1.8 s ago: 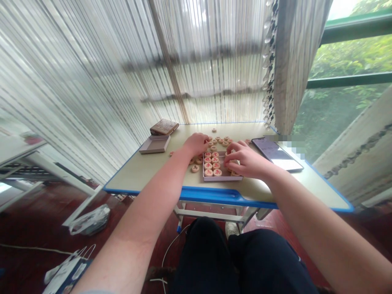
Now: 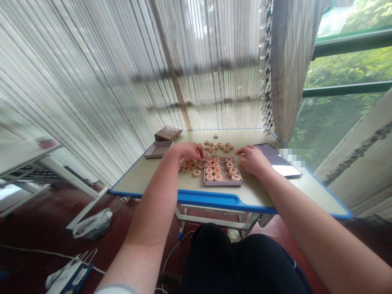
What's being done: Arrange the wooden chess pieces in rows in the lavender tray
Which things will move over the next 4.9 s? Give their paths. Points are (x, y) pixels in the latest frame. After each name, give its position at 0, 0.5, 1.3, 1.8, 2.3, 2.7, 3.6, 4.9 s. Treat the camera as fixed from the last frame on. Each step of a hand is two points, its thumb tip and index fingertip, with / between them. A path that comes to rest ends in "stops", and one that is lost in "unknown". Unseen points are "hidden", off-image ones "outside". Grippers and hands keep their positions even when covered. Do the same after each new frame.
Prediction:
round wooden chess piece: (197, 173) (198, 163) (200, 158) (209, 147) (217, 149) (214, 143) (218, 146) (223, 163)
left hand: (202, 161)/(203, 158) (200, 167)/(199, 162) (198, 163)/(198, 160) (212, 150)/(211, 146) (219, 153)/(219, 147) (218, 147)/(216, 142) (217, 148)/(217, 144) (214, 146)/(213, 146)
right hand: (243, 157)/(237, 154) (243, 158)/(237, 155) (240, 157)/(236, 155) (239, 154)/(235, 152) (230, 156)/(225, 151) (230, 139)/(229, 133) (223, 149)/(221, 146) (224, 163)/(223, 163)

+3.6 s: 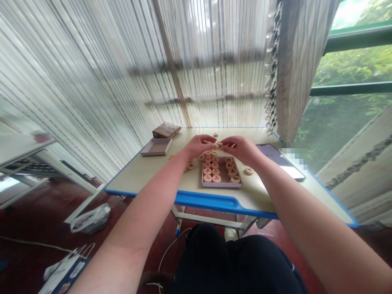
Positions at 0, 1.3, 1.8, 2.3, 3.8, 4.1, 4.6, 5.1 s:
round wooden chess piece: (217, 145) (222, 163) stops
left hand: (217, 147)/(216, 143) (213, 145)/(212, 145) (214, 146)/(212, 146) (214, 146)/(212, 147) (209, 143)/(208, 144) (203, 147)/(208, 146) stops
right hand: (222, 149)/(220, 145) (223, 163)/(222, 163) (231, 166)/(227, 166) (232, 165)/(229, 164) (228, 153)/(225, 153) (240, 146)/(239, 145) (244, 153)/(247, 152) (243, 164)/(236, 157)

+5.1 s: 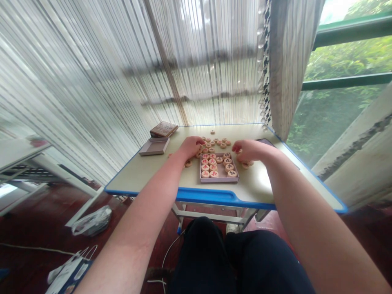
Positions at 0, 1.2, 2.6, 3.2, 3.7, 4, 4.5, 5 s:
round wooden chess piece: (236, 153) (219, 158) stops
round wooden chess piece: hidden hidden hidden hidden (192, 145) (203, 137) (213, 139) (214, 143)
left hand: (198, 144)/(205, 144) (196, 145)/(202, 143) (189, 146)/(192, 141) (189, 146)/(190, 145) (195, 143)/(193, 143) (204, 137)/(204, 133) (215, 143)/(213, 141) (216, 144)/(215, 144)
right hand: (240, 159)/(233, 153) (218, 159)/(218, 156) (220, 152)/(218, 145) (221, 150)/(219, 145) (222, 150)/(219, 144) (221, 147)/(219, 142) (218, 143)/(214, 138) (217, 144)/(214, 140)

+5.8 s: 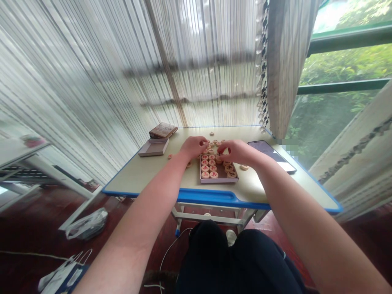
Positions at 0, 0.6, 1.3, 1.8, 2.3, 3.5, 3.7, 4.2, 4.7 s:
round wooden chess piece: (219, 154) (219, 163) stops
left hand: (209, 143)/(207, 142) (208, 144)/(207, 144) (208, 143)/(206, 145) (188, 133)/(188, 132) (190, 148)/(189, 148) (206, 149)/(211, 147) (209, 148)/(209, 149) stops
right hand: (221, 157)/(218, 152) (222, 169)/(221, 168) (222, 167)/(220, 166) (222, 166)/(220, 165) (222, 165)/(219, 163) (228, 144)/(225, 145) (228, 143)/(227, 144) (235, 147)/(230, 144) (234, 146)/(232, 143)

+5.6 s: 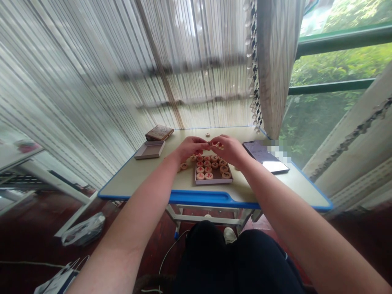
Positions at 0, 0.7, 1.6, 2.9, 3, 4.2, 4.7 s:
round wooden chess piece: (209, 145) (209, 146) (214, 163) (215, 164) (215, 164) hidden hidden
round wooden chess piece: hidden hidden hidden (219, 151) (222, 151) (214, 170) (214, 171)
left hand: (210, 147)/(210, 146) (210, 145)/(210, 146) (202, 139)/(203, 143) (195, 146)/(198, 144) (194, 145)/(197, 144) (199, 145)/(200, 145) (199, 146)/(200, 145)
right hand: (212, 146)/(211, 145) (210, 149)/(211, 145) (213, 166)/(215, 161) (219, 147)/(217, 147) (221, 148)/(220, 150) (217, 174)/(214, 169) (217, 180)/(216, 176)

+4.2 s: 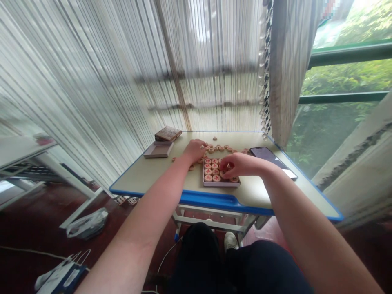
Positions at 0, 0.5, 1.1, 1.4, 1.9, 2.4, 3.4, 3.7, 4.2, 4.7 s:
round wooden chess piece: hidden hidden hidden hidden (202, 159) (201, 159) (218, 144) (219, 147) (223, 155) (223, 176)
left hand: (207, 148)/(208, 147) (208, 148)/(208, 147) (199, 148)/(199, 147) (201, 162)/(202, 159) (203, 163)/(201, 160) (202, 163)/(200, 159) (220, 145)/(220, 142) (219, 149)/(221, 148) (211, 149)/(211, 147) (210, 148)/(208, 148)
right hand: (225, 177)/(222, 171) (226, 182)/(224, 179) (227, 176)/(223, 177) (227, 171)/(223, 172) (226, 179)/(223, 179) (224, 176)/(221, 176) (221, 148)/(222, 146) (220, 150)/(220, 146) (224, 158)/(222, 151) (226, 179)/(222, 176)

